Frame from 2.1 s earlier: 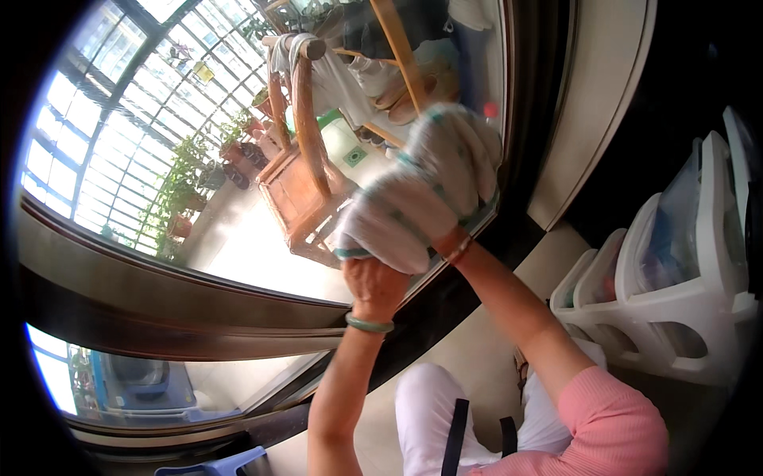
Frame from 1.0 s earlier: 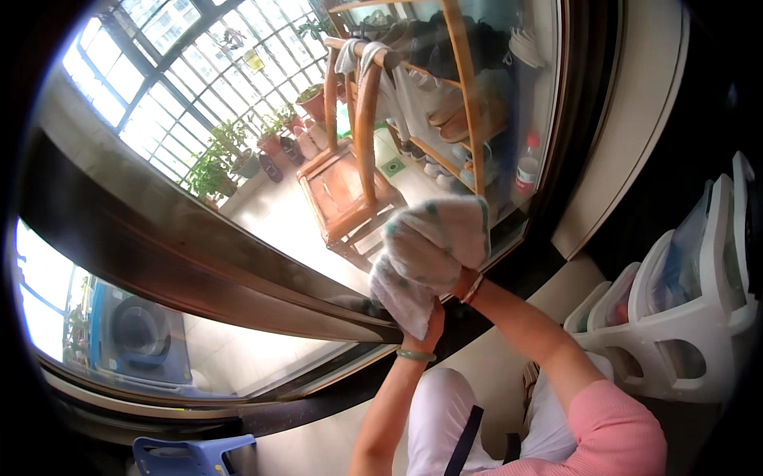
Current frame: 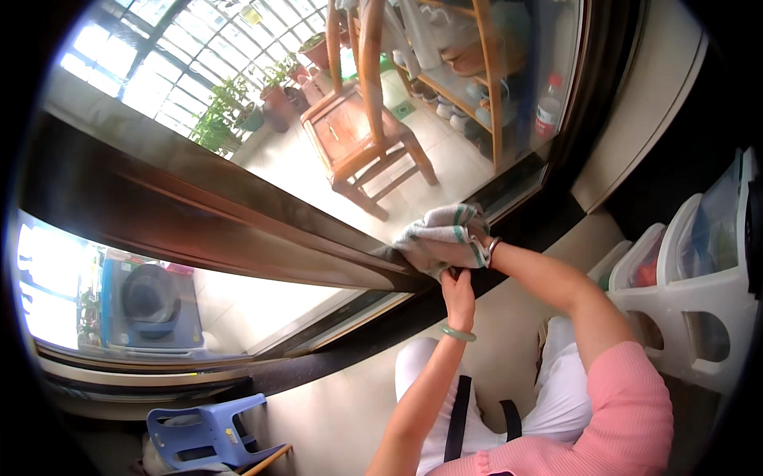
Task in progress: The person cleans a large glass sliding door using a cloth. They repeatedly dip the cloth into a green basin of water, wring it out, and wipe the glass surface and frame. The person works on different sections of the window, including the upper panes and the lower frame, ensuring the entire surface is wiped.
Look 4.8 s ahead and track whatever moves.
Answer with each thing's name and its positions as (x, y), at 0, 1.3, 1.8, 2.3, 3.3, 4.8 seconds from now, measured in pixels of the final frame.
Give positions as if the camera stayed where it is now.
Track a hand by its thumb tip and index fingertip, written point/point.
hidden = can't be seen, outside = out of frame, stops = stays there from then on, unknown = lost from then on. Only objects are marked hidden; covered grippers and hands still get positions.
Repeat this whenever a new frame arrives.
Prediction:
white cloth with green stripes: (441, 239) (454, 194) (466, 190) (535, 173) (479, 232) (445, 259)
left hand: (464, 266)/(458, 260) (437, 247)/(431, 237) (410, 234)/(423, 227) (509, 201)/(510, 197) (461, 174)/(469, 178) (400, 192)/(425, 173)
right hand: (420, 250)/(400, 231) (415, 200)/(424, 172) (434, 190)/(443, 172) (534, 177)/(531, 175) (453, 204)/(468, 189) (439, 246)/(414, 242)

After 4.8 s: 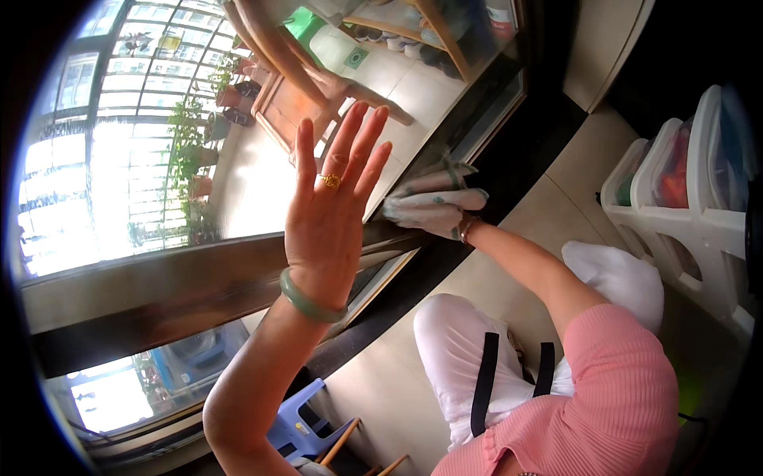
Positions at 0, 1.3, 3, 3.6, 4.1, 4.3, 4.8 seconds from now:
white cloth with green stripes: (434, 209) (462, 181) (466, 119) (130, 95) (229, 164) hidden (146, 106)
left hand: (330, 171)/(356, 134) (308, 148)/(288, 95) (379, 176)/(397, 123) (297, 296)/(275, 293) (257, 273)/(220, 262) (264, 268)/(227, 259) (261, 271)/(214, 263)
right hand: (423, 197)/(394, 200) (436, 175)/(443, 166) (398, 149)/(395, 124) (134, 165)/(97, 163) (206, 201)/(163, 198) unknown

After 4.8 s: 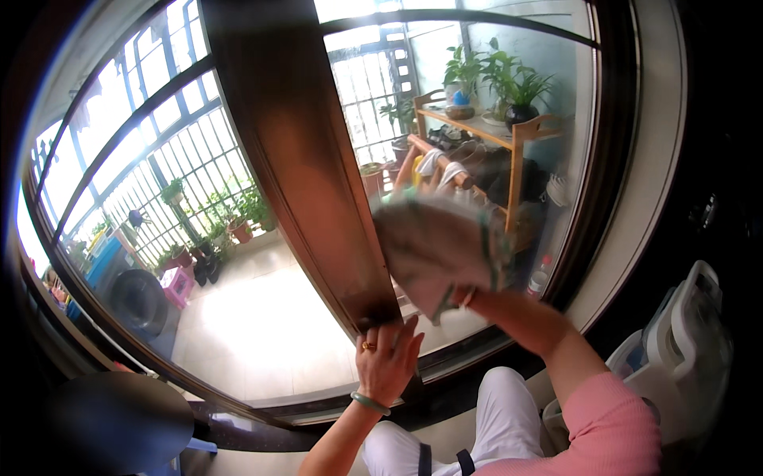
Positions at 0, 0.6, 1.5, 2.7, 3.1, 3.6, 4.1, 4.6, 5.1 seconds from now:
white cloth with green stripes: (441, 248) (412, 41) (469, 58) (490, 33) (527, 163) (502, 187) (340, 185) (404, 318) (414, 334)
left hand: (416, 338)/(416, 320) (511, 72)/outside (514, 157)/(506, 76) (534, 135)/(544, 85) (540, 274)/(548, 234) (495, 272)/(511, 207) (352, 209)/(290, 132) (430, 356)/(401, 328) (436, 359)/(401, 330)
right hand: (414, 246)/(406, 219) (421, 54)/(409, 4) (423, 56)/outside outside (505, 147)/(525, 104) (440, 217)/(428, 140) (302, 203)/(274, 143) (405, 325)/(382, 306) (407, 340)/(383, 315)

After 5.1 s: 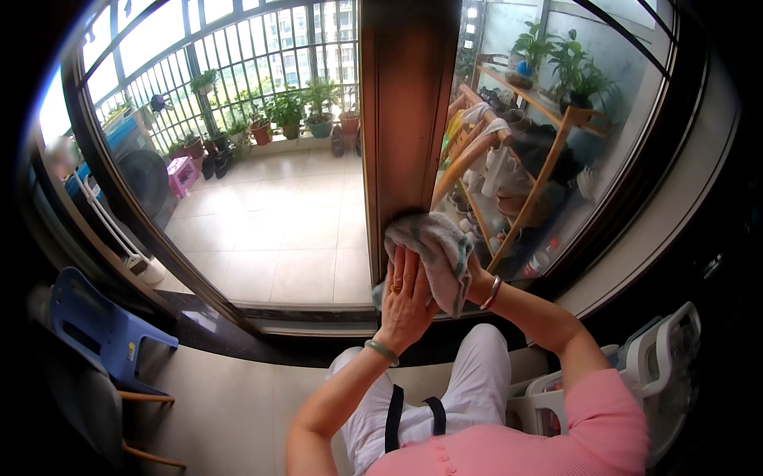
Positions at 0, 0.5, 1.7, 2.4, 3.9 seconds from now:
white cloth with green stripes: (432, 253) (435, 224) (441, 222) (457, 187) (440, 224)
left hand: (441, 288)/(420, 246) (441, 258)/(421, 211) (405, 241)/(407, 213) (412, 241)/(403, 206) (433, 278)/(430, 259)
right hand: (426, 255)/(410, 223) (414, 237)/(405, 198) (412, 212)/(410, 212) (441, 194)/(442, 172) (426, 234)/(417, 188)

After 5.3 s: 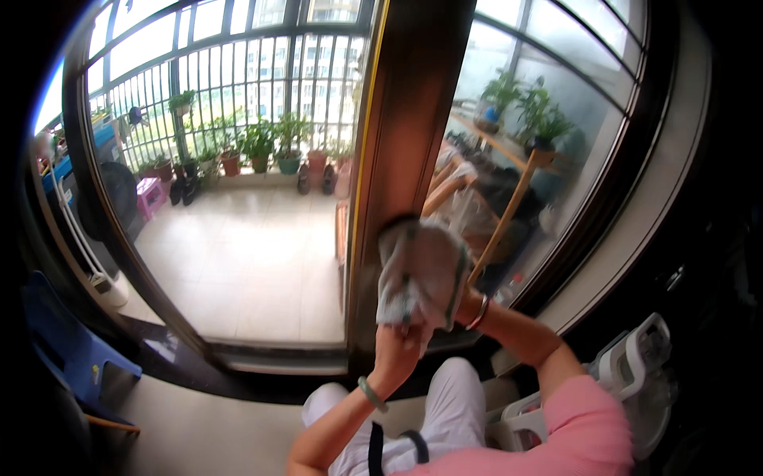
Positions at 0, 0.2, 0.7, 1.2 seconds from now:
white cloth with green stripes: (422, 274) (430, 226) (427, 213) (411, 284)
left hand: (411, 318)/(415, 301) (416, 298)/(415, 278) (413, 286)/(411, 263) (406, 330)/(402, 309)
right hand: (444, 261)/(401, 239) (456, 223)/(409, 201) (450, 197)/(406, 155) (444, 258)/(403, 238)

